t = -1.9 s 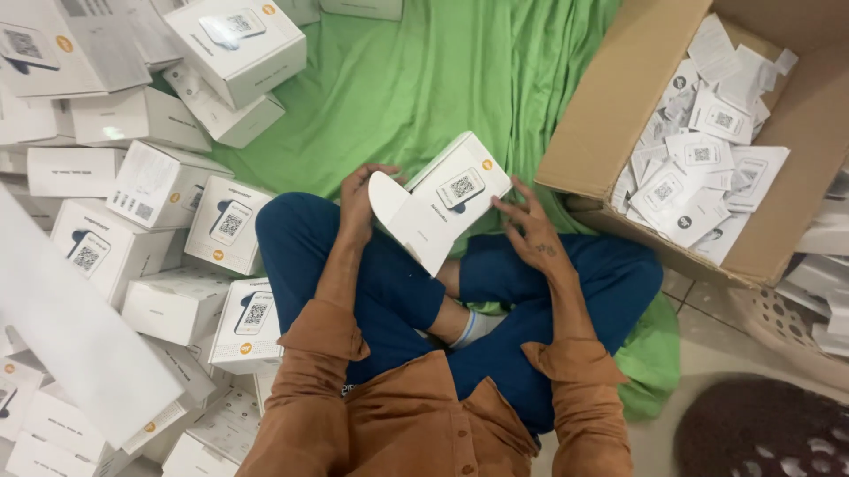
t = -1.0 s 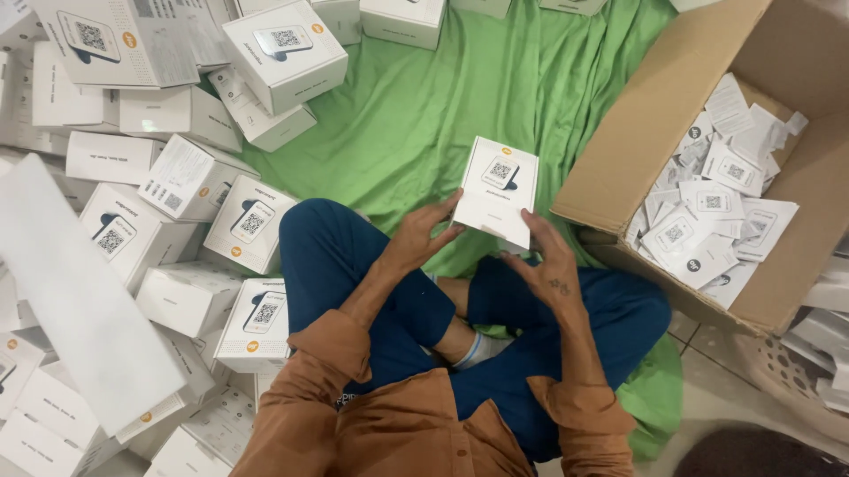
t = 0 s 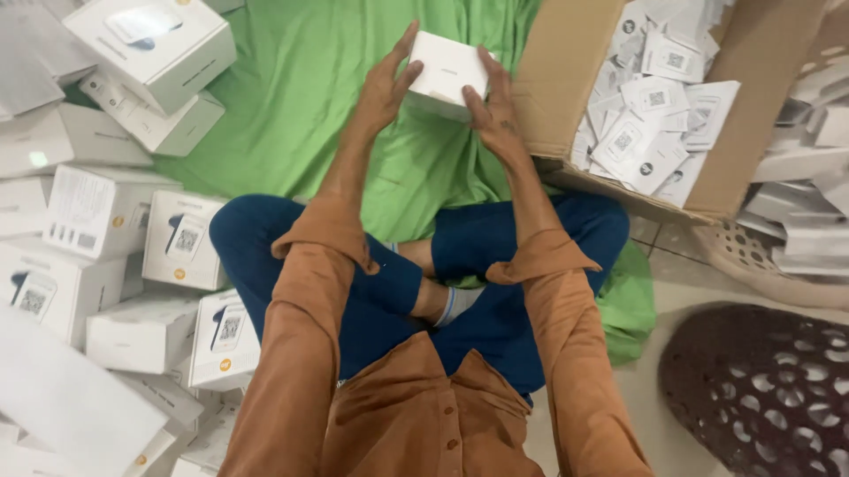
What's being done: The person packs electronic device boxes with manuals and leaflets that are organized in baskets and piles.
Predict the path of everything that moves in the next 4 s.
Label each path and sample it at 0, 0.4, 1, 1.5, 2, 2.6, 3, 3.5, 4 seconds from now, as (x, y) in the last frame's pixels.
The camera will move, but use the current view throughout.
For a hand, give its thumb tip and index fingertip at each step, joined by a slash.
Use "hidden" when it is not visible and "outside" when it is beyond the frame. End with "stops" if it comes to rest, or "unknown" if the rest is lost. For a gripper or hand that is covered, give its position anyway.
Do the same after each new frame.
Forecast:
white JioVoiceBox box: (446, 76) (466, 118) (633, 322) (697, 321) (721, 332) (825, 242) (776, 205) (761, 192) (737, 144)
left hand: (416, 70)/(408, 28) (448, 131)/(427, 84) (573, 359)/(584, 335) (578, 374)/(642, 362) (493, 452)/(575, 387) (390, 369)/(423, 330) (302, 460)/(341, 420) outside (356, 284)/(378, 235)
right hand: (462, 97)/(482, 55) (489, 158)/(498, 97) (614, 367)/(642, 381) (665, 356)/(705, 412) (690, 380)/outside (753, 293)/outside (719, 261)/outside (709, 241)/outside (699, 220)/outside

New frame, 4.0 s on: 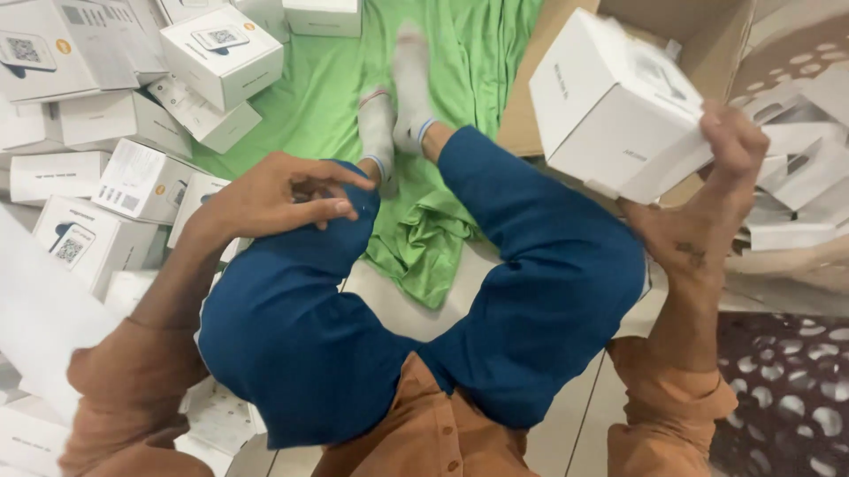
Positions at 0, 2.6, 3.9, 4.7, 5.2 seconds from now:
white JioVoiceBox box: (196, 201) (205, 236) (442, 190) (441, 203) (418, 207)
left hand: (348, 210)/(369, 184) (218, 240)/(204, 231) (444, 233)/(415, 168) (411, 214)/(406, 212) (408, 184)/(386, 167)
right hand: (613, 179)/(704, 127) (622, 186)/(607, 176) (447, 205)/(478, 178) (484, 183)/(483, 180) (459, 200)/(453, 197)

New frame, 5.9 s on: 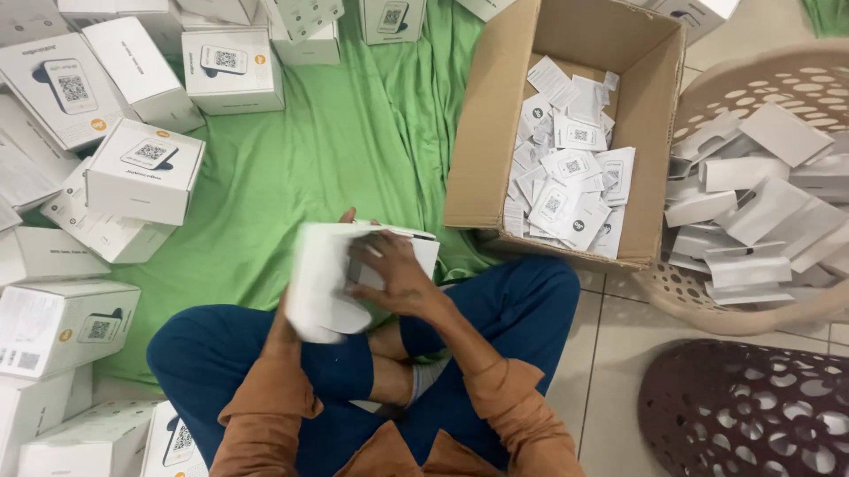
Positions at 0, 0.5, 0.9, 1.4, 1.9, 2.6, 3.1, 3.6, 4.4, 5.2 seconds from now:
white JioVoiceBox box: (358, 276) (345, 233) (363, 239) (358, 235) (362, 231) (362, 231) (362, 231) (362, 231) (384, 247) (392, 288)
white cardboard insert with hole: hidden (361, 245) (368, 271) (356, 258) (383, 266) outside outside hidden hidden hidden
left hand: (337, 238)/(339, 212) (330, 264)/(290, 243) (345, 263)/(345, 240) (324, 269)/(326, 238) (362, 287)/(340, 226) outside outside (370, 243)/(360, 221) (353, 231)/(351, 206) (366, 263)/(358, 246)
right hand: (355, 295)/(353, 249) (378, 270)/(396, 242) (393, 315)/(389, 275) (387, 287)/(372, 272) (425, 305)/(413, 288) outside outside unknown

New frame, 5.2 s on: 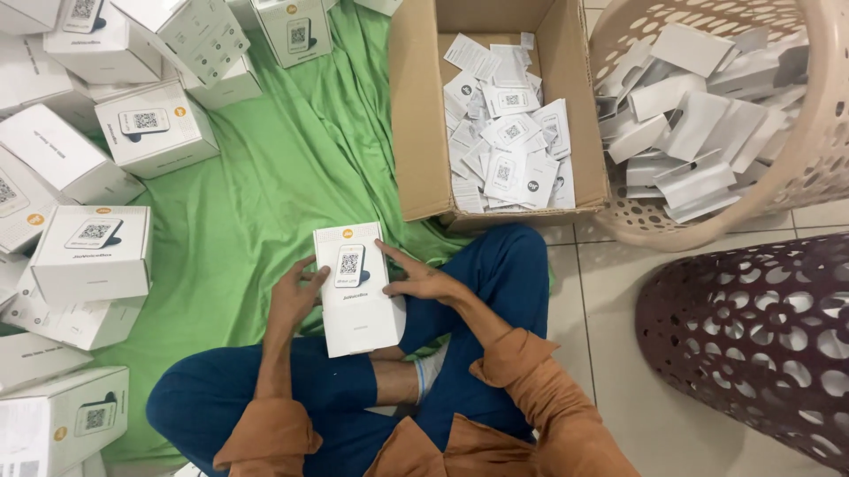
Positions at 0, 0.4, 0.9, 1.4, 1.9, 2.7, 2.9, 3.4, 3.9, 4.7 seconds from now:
white JioVoiceBox box: (356, 286) (359, 301) (361, 301) (347, 272) (351, 273) (352, 293) (353, 286) (383, 87) hidden hidden
left hand: (324, 269)/(314, 256) (317, 287)/(316, 266) (331, 341)/(328, 276) (316, 290)/(308, 270) (320, 291)/(307, 256) (330, 323)/(317, 271) (336, 311)/(315, 262) (338, 194)/(278, 108) (107, 326)/(58, 313) (298, 181)/(270, 138)
right hand: (388, 292)/(376, 241) (404, 334)/(375, 262) (401, 314)/(379, 257) (387, 295)/(386, 239) (387, 289)/(383, 238) (391, 317)/(376, 276) (387, 310)/(375, 271) (449, 157)/(440, 71) (340, 301)/(324, 261) (340, 256)/(333, 217)

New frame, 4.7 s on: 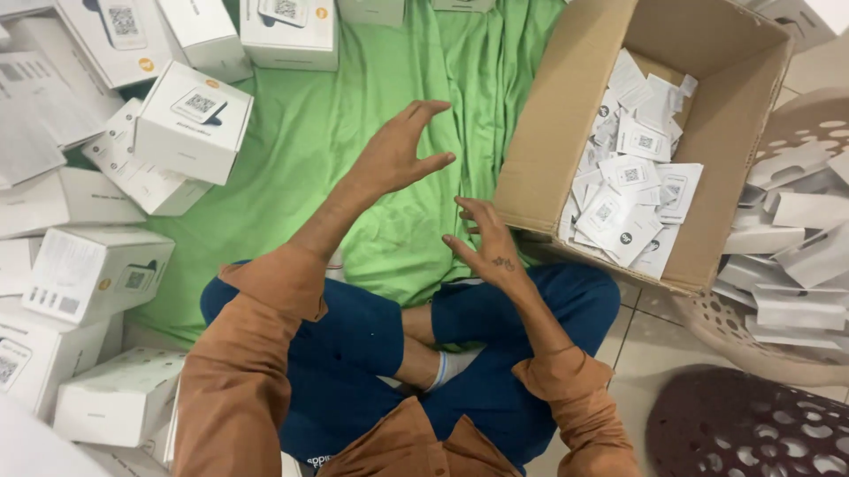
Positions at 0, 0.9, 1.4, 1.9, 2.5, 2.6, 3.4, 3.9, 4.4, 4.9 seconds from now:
white JioVoiceBox box: (194, 122) (194, 122) (194, 122) (194, 122) (271, 129) (365, 158) (442, 273) (449, 252) (423, 240) (437, 253)
white cardboard insert with hole: hidden hidden hidden hidden hidden hidden hidden (453, 267) (410, 264) (427, 333)
right hand: (443, 244)/(454, 204) (436, 216)/(447, 194) (451, 227)/(454, 201) (584, 146)/(610, 113) (403, 273)/(403, 247) (431, 255)/(424, 226) (456, 311)/(484, 249) (489, 266)/(508, 228) (424, 289)/(411, 240) (452, 360)/(439, 296)

